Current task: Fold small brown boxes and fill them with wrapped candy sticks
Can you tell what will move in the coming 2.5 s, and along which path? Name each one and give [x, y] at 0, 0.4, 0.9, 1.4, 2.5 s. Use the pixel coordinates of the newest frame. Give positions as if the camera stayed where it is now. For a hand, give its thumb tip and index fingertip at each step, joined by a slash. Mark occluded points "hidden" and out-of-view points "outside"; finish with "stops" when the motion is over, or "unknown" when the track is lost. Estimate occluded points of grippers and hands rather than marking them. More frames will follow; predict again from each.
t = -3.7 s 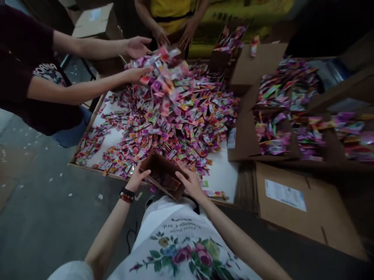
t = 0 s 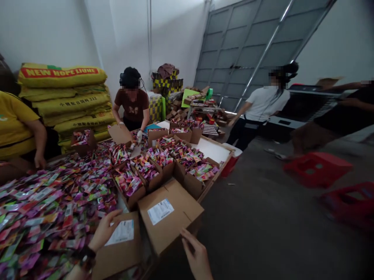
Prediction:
small brown box with shipping label: [119, 243] [126, 237] stops
brown box filled with candy sticks: [203, 173] [203, 173] [206, 177] [209, 174] [208, 180]
left hand: [122, 220]/[124, 213] [200, 196]/[194, 193] [199, 181]/[188, 175] [200, 172]/[192, 171] [198, 173]/[194, 173]
right hand: [183, 238]/[178, 232] [232, 173]/[227, 172] [215, 164]/[208, 162] [216, 164]/[204, 157] [228, 163]/[225, 165]

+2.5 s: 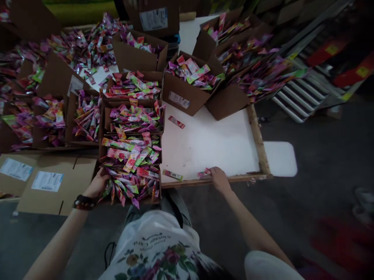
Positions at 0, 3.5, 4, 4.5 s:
brown box filled with candy sticks: [130, 185] hidden [289, 95] [289, 95]
brown box filled with candy sticks: [131, 153] hidden [265, 93] [265, 93]

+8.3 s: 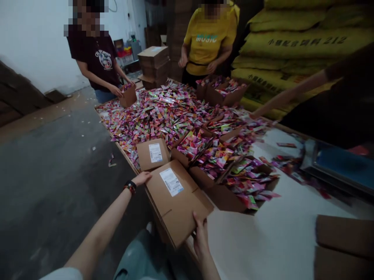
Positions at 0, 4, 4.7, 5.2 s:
small brown box with shipping label: [153, 154] [140, 140] [124, 104] [123, 110]
stack of flattened brown boxes: [177, 198] [169, 165] stops
right hand: [194, 212]/[200, 210] [148, 138]/[154, 137] [127, 110]/[135, 115] [123, 109]/[131, 114]

